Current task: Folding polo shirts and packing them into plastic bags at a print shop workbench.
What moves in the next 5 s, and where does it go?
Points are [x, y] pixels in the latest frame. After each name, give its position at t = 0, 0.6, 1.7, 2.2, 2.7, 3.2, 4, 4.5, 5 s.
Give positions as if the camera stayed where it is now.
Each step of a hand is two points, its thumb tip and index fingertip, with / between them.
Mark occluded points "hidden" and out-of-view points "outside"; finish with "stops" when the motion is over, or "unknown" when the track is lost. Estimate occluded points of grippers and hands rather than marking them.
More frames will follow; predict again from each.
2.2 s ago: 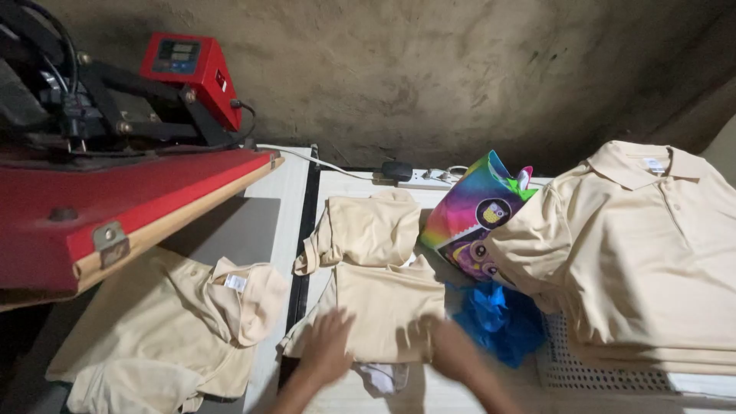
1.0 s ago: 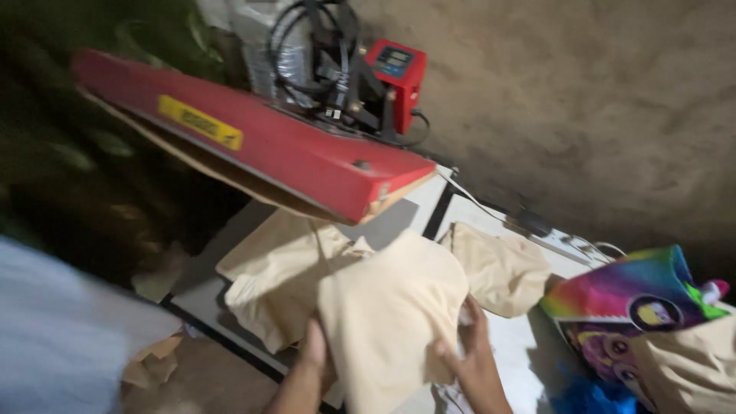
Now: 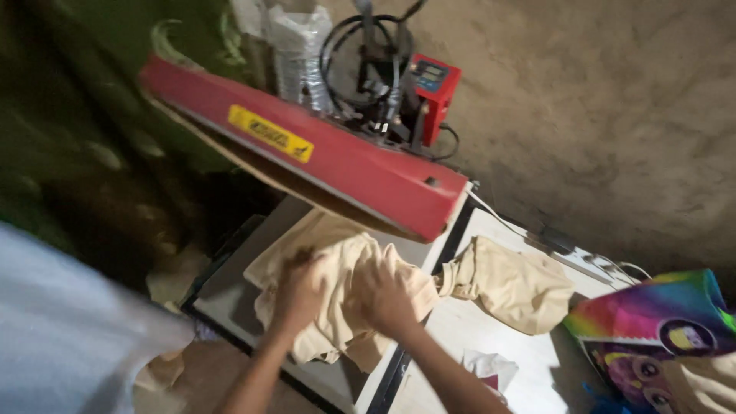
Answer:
beige polo shirt: [342, 293] [304, 289] stops
beige polo shirt: [707, 385] [707, 385] outside outside outside [680, 371] [588, 375] outside [508, 404]
left hand: [323, 278]/[321, 252] [414, 353]/[417, 345] outside outside [572, 185]/[569, 185] [656, 397]/[655, 377] [507, 305]/[533, 286] outside/[446, 410] outside/[461, 387]
right hand: [355, 311]/[358, 268] [579, 408]/[574, 374] outside unknown

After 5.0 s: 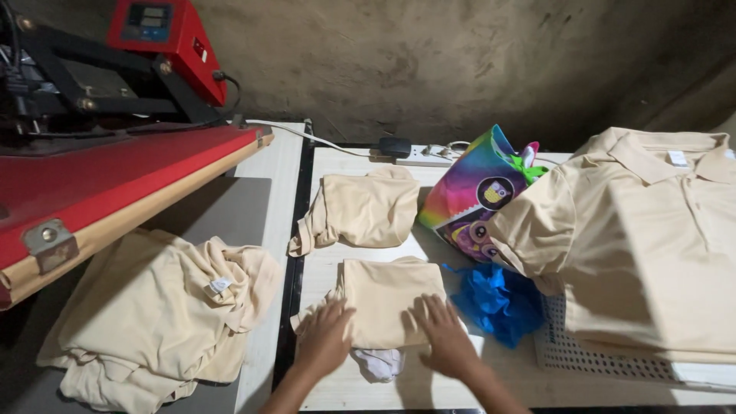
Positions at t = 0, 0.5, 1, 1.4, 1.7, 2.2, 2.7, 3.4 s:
beige polo shirt: [385, 302] [356, 294] [110, 329] [15, 368] [24, 366] [93, 326] stops
beige polo shirt: [633, 241] [633, 241] [633, 241] [633, 241] [633, 241] [633, 241] [642, 251] [674, 230]
left hand: [350, 335]/[353, 306] [359, 339]/[344, 296] [228, 283]/[207, 265] [99, 320]/[82, 304] [193, 313]/[174, 286] [362, 303]/[364, 287] [600, 353]/[602, 324] [674, 201]/[685, 192]
right hand: [424, 353]/[407, 303] [395, 289]/[387, 267] [300, 296]/[281, 255] [173, 393]/[156, 345] [199, 374]/[180, 350] [574, 313]/[570, 300] [686, 347]/[679, 337] outside

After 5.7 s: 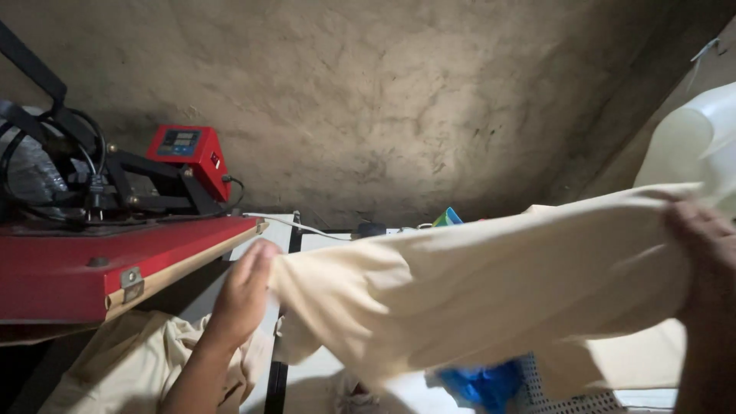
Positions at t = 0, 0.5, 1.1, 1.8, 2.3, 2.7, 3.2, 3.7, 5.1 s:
beige polo shirt: [483, 282] [508, 339] [423, 290] [370, 373] [112, 386] [89, 408] stops
beige polo shirt: [627, 359] [627, 359] [627, 359] [627, 359] [627, 359] [627, 359] [627, 359] [628, 306] [489, 321]
left hand: [271, 256]/[284, 269] [256, 329]/[252, 328] [416, 290]/[415, 289] outside/[265, 405] outside outside [387, 391]/[388, 380] outside/[563, 370] [261, 180]/[254, 188]
right hand: [678, 210]/[653, 210] [721, 244]/[703, 243] [428, 325]/[419, 299] [435, 298]/[423, 296] [239, 319]/[224, 316] [271, 376]/[254, 369] [561, 345]/[554, 328] outside unknown

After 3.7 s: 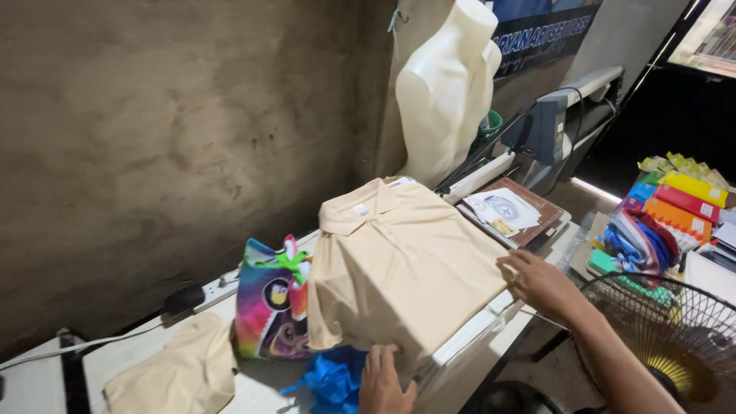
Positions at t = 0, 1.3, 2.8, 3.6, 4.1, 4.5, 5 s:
beige polo shirt: [403, 270] [291, 363] outside hidden outside stops
crumpled pale gray rag: outside outside outside outside outside outside [444, 298]
left hand: [413, 382]/[395, 342] outside outside unknown

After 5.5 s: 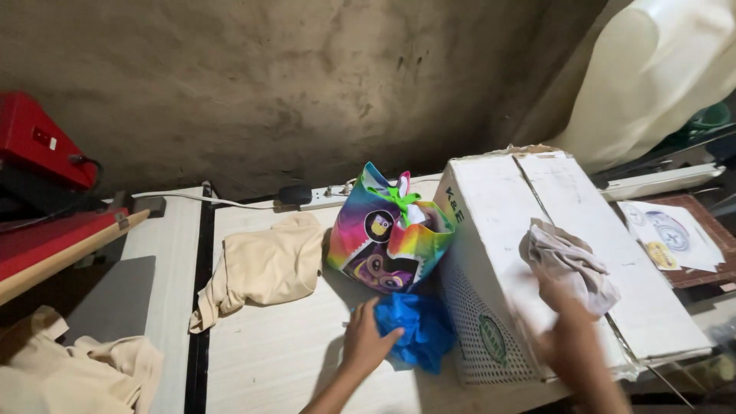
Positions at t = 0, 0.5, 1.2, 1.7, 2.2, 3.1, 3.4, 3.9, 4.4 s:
blue plastic bag: [414, 328] [401, 339] [382, 343] [427, 341] [386, 342] [279, 344] [242, 357] [233, 351] [245, 370]
white cardboard box: [552, 265] [552, 265] [552, 265] [551, 265] [554, 259] [465, 245] stops
left hand: [398, 332]/[377, 301] [401, 374]/[397, 357] [385, 359]/[395, 330] [488, 407]/[469, 353] unknown
right hand: [503, 307]/[507, 277] [398, 378]/[402, 345] [450, 384]/[448, 365] [694, 324]/[690, 315] [682, 315]/[667, 300] [342, 322]/[336, 324] [305, 311]/[302, 301] [293, 357]/[287, 312] [287, 364]/[288, 360]

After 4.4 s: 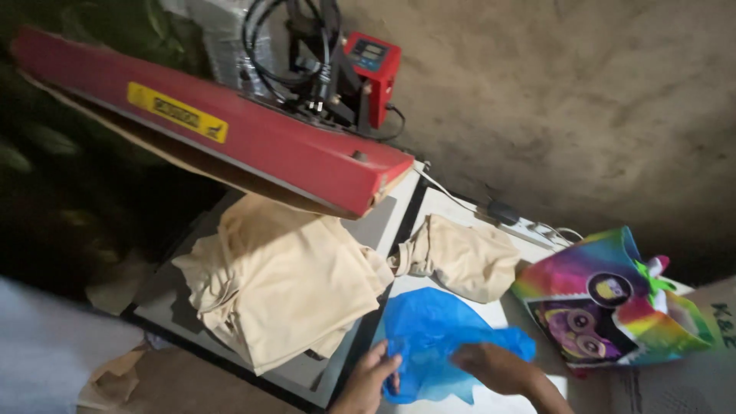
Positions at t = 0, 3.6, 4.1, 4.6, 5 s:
beige polo shirt: [287, 282] outside [568, 411] [545, 407] [486, 403]
blue plastic bag: [443, 343] [483, 344] [440, 289] [520, 278] [558, 317]
left hand: [398, 353]/[404, 344] [527, 392]/[534, 371] [468, 346]/[483, 334] [520, 338]/[541, 327] [539, 395]/[574, 370]

